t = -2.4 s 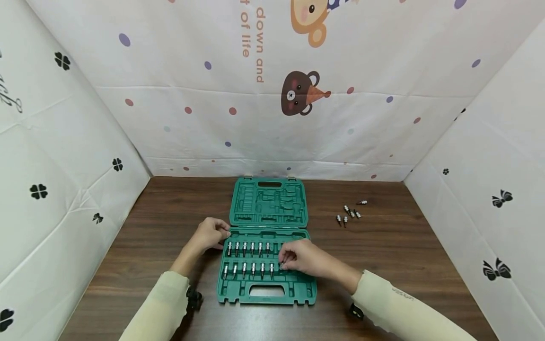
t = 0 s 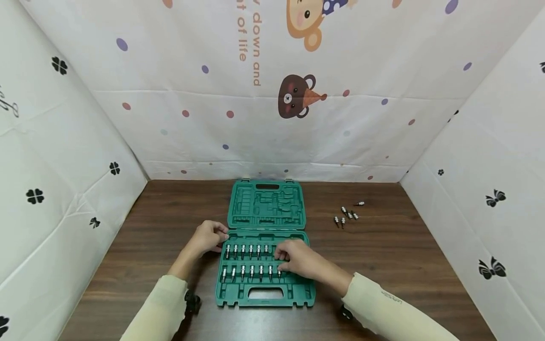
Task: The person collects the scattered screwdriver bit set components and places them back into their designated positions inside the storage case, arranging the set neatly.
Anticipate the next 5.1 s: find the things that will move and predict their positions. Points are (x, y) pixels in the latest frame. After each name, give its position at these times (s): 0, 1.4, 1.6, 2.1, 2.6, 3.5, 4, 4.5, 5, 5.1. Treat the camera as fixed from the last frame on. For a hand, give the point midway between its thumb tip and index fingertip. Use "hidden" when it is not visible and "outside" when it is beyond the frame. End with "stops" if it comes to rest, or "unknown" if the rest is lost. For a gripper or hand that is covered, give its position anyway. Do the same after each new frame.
right hand: (277, 268) (332, 226) (340, 222) (352, 212) (359, 205) (362, 204) (363, 207) stops

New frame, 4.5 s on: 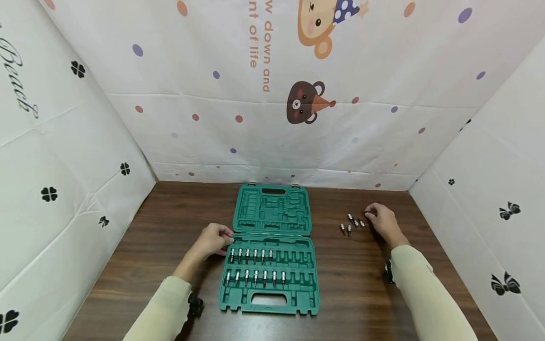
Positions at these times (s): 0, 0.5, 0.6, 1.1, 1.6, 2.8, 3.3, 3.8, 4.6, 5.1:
silver screwdriver bit socket: (367, 212) (368, 215) (369, 215) (366, 218) (358, 222) (330, 240) (313, 251) (302, 264) (293, 274) (292, 277)
right hand: (371, 214) (372, 216) (373, 216) (371, 219) (362, 222) (328, 243) (312, 256) (301, 270) (294, 280) (291, 282)

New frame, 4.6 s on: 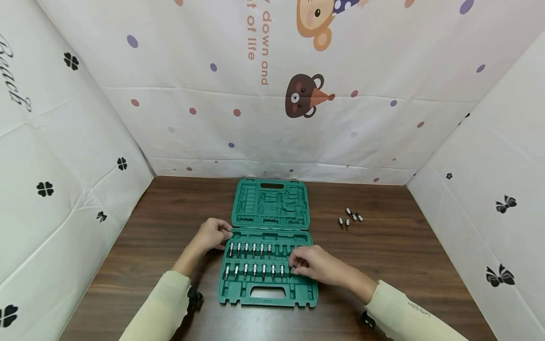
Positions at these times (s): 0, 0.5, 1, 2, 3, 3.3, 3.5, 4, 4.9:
right hand: (292, 274) (290, 276) (288, 270) (288, 269) (302, 253) (313, 243) (322, 237) (339, 228) (363, 215)

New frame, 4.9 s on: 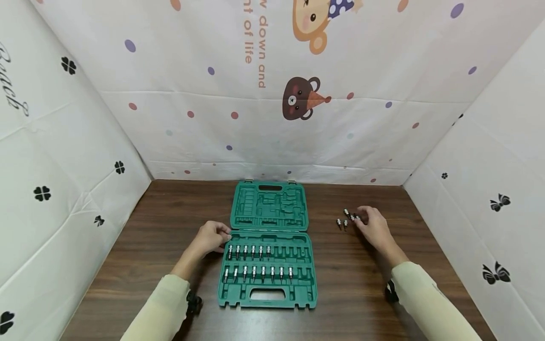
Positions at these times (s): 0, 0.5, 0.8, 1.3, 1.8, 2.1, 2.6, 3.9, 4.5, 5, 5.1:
silver screwdriver bit socket: (358, 218) (358, 217) (358, 218) (358, 217) (361, 217) (363, 217) (352, 222) (317, 246) (304, 263) (300, 269) (300, 271)
right hand: (360, 216) (361, 217) (361, 218) (362, 218) (366, 217) (366, 218) (358, 223) (320, 248) (306, 267) (301, 273) (300, 274)

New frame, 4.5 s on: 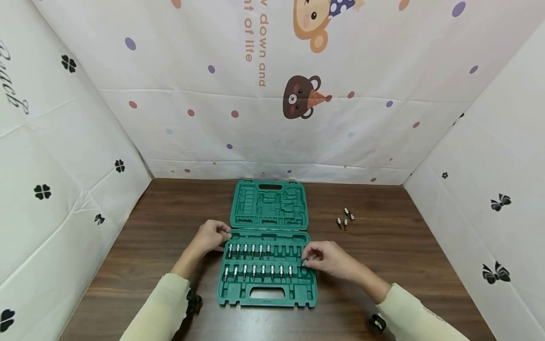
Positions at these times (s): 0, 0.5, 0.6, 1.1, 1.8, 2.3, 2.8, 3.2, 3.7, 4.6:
silver screwdriver bit socket: (304, 262) (300, 268) (300, 270) stops
right hand: (305, 266) (301, 272) (300, 273) (298, 270) (299, 271) (299, 271) (299, 270) (298, 270) (306, 254) (340, 227)

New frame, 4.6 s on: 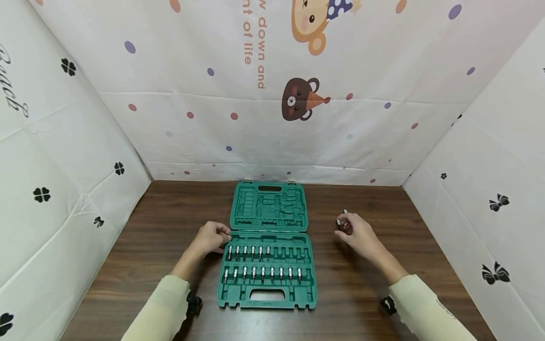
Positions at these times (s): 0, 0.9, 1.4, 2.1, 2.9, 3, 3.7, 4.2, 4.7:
silver screwdriver bit socket: (345, 224) (345, 224) (344, 223) (345, 222) (344, 224) (341, 224) (321, 229) (303, 237) (287, 244)
right hand: (340, 228) (347, 224) (347, 225) (348, 225) (345, 227) (342, 228) (322, 233) (305, 239) (287, 247)

